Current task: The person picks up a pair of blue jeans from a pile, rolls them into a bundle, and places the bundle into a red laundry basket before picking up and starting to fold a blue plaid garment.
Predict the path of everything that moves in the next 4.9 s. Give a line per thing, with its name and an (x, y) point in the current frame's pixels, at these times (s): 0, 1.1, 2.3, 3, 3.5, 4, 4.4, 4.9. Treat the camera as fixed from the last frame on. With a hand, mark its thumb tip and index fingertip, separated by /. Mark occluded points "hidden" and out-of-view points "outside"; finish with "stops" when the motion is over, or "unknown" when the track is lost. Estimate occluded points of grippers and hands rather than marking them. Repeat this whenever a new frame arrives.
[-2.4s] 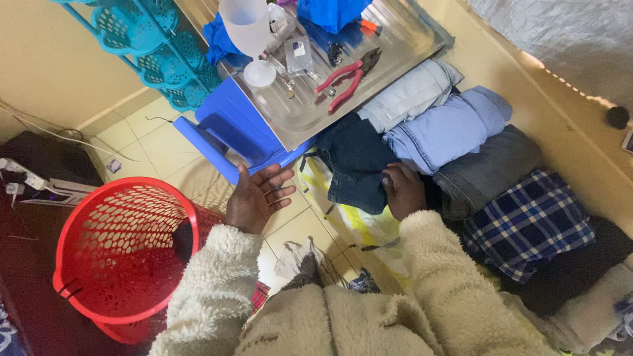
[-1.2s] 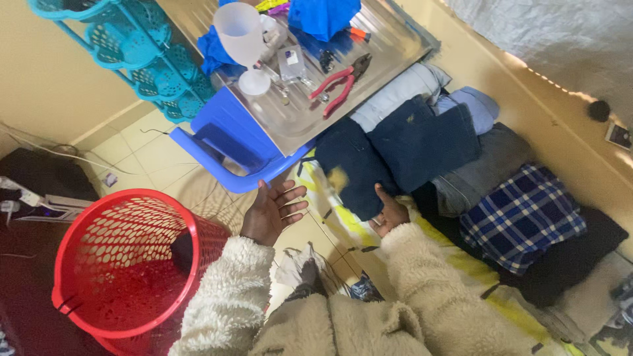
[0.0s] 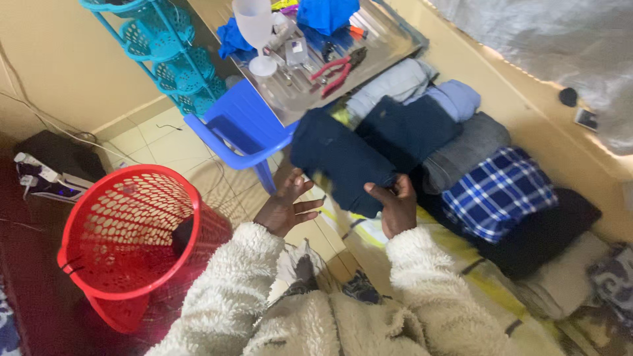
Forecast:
dark blue jeans with yellow faded patches: (346, 161) (254, 300) outside outside outside outside outside outside
left hand: (295, 180)/(300, 173) (230, 314)/(241, 284) outside/(198, 344) outside/(185, 353) outside/(187, 344) outside outside/(203, 347) outside
right hand: (369, 187)/(381, 177) (295, 346)/(297, 320) outside/(208, 354) outside/(198, 349) (218, 336)/(211, 328) outside/(183, 349) outside/(184, 350) (197, 344)/(190, 328)

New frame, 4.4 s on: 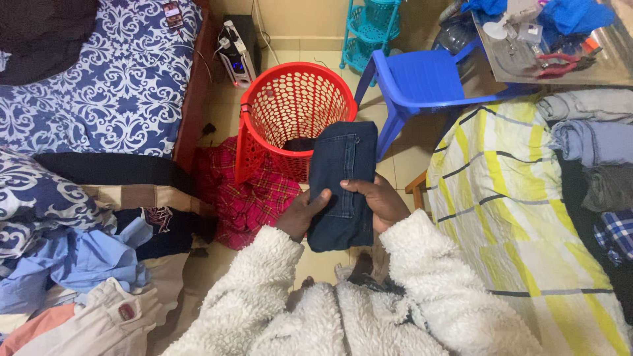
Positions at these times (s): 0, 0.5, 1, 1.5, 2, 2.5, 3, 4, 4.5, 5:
dark blue jeans with yellow faded patches: (342, 186) (352, 178) (348, 179) (350, 175) (351, 172) (347, 170) (337, 185) (325, 196) (319, 200) (318, 204)
left hand: (327, 190)/(337, 188) (349, 247)/(334, 175) (326, 216)/(324, 184) (319, 211)/(327, 191) (332, 217)/(323, 179) (326, 196)/(330, 168) (315, 194)/(313, 179) (293, 190)/(290, 180) (282, 183)/(283, 174) (254, 179)/(260, 172)
right hand: (346, 186)/(339, 174) (369, 166)/(352, 160) (377, 163)/(352, 160) (375, 165)/(364, 162) (356, 173)/(353, 157) (368, 162)/(359, 150) (380, 162)/(380, 139) (366, 176)/(363, 165) (363, 178)/(358, 168) (361, 175)/(373, 152)

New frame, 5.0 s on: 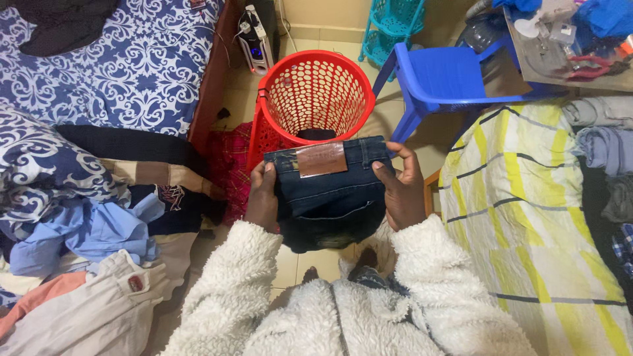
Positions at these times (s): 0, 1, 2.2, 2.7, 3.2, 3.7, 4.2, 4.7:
dark blue jeans with yellow faded patches: (329, 193) (337, 194) (334, 201) (341, 202) (336, 200) (322, 196) (322, 200) (335, 200)
left hand: (268, 163)/(273, 157) (307, 208)/(303, 165) (292, 200)/(289, 175) (304, 186)/(291, 166) (289, 173)/(284, 171) (273, 169)/(268, 169) (282, 190)/(255, 160) (304, 213)/(297, 174)
right hand: (376, 166)/(389, 144) (389, 165)/(397, 160) (353, 190)/(368, 184) (380, 180)/(392, 179) (381, 171)/(389, 150) (366, 165)/(368, 166) (371, 158)/(371, 151) (392, 155)/(374, 162)

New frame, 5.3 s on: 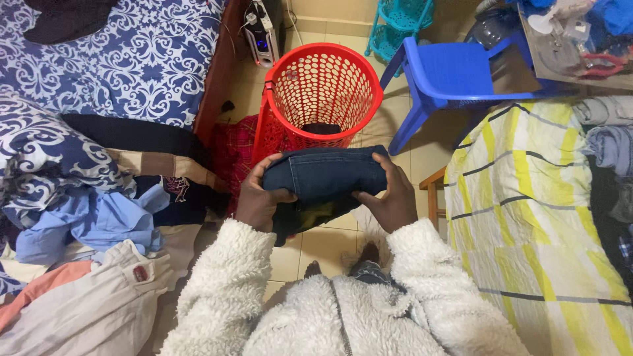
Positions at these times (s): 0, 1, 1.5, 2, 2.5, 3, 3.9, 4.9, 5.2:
dark blue jeans with yellow faded patches: (322, 183) (337, 189) (339, 193) (334, 196) (347, 188) (328, 181) (339, 196) (354, 188) (345, 191)
left hand: (295, 200)/(283, 157) (294, 201)/(292, 157) (294, 167)/(285, 155) (279, 153)/(283, 160) (314, 186)/(314, 165) (308, 173)/(279, 142) (287, 165)/(302, 182) (324, 204)/(321, 167) (314, 196)/(309, 165)
right hand: (356, 195)/(375, 155) (376, 192)/(387, 179) (388, 165)/(387, 159) (381, 163)/(382, 163) (404, 158)/(398, 154) (355, 204)/(356, 173) (393, 167)/(394, 160) (405, 165)/(399, 169) (388, 166)/(415, 148)

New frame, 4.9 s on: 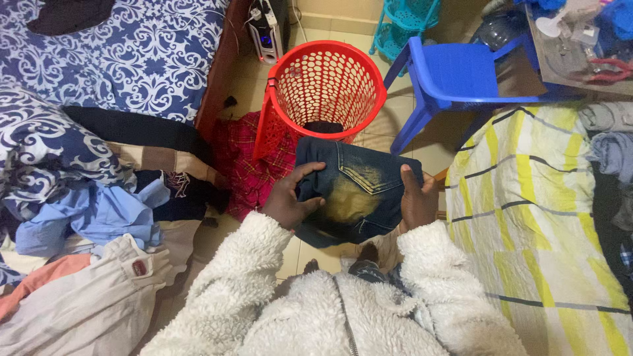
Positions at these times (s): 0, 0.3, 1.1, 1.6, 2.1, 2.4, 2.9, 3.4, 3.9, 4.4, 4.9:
dark blue jeans with yellow faded patches: (354, 190) (345, 193) (332, 175) (336, 186) (325, 193) (322, 191) (329, 199) (338, 198) (339, 197) (330, 201) (328, 196)
left hand: (323, 205)/(321, 169) (313, 197)/(309, 166) (289, 183)/(278, 157) (280, 158)/(302, 169) (276, 159)/(286, 174) (272, 160)/(289, 174) (287, 177)/(270, 154) (311, 183)/(273, 146) (268, 160)/(278, 159) (252, 156)/(273, 166) (282, 169)/(280, 153)
right hand: (406, 168)/(400, 172) (388, 169)/(417, 152) (373, 191)/(391, 164) (376, 197)/(390, 169) (369, 212)/(381, 171) (360, 209)/(379, 168) (376, 205)/(382, 188) (387, 197)/(388, 179) (385, 200)/(386, 181) (361, 210)/(372, 177) (362, 202)/(368, 176)

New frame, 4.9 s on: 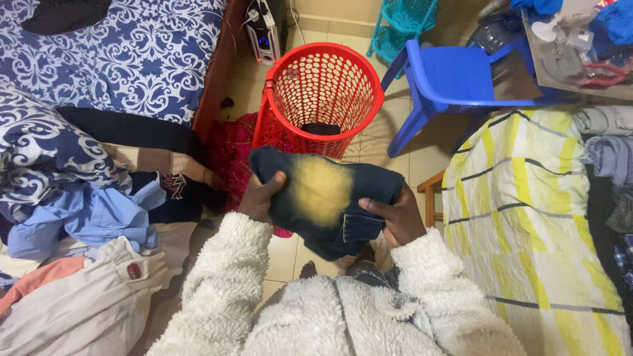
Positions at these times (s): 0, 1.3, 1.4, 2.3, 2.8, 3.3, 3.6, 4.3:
dark blue jeans with yellow faded patches: (328, 198) (314, 195) (311, 192) (339, 191) (322, 189) (325, 191) (332, 196) (336, 200)
left hand: (283, 171)/(280, 155) (274, 167)/(287, 170) (273, 168)/(287, 168) (308, 205)/(281, 144) (284, 195)/(273, 149) (287, 200)/(278, 155) (296, 185)/(274, 152) (302, 176)/(282, 167)
right hand: (363, 204)/(369, 178) (339, 219)/(380, 157) (345, 218)/(364, 162) (375, 205)/(393, 172) (348, 219)/(376, 166) (357, 213)/(376, 175) (360, 206)/(375, 181) (379, 193)/(383, 169)

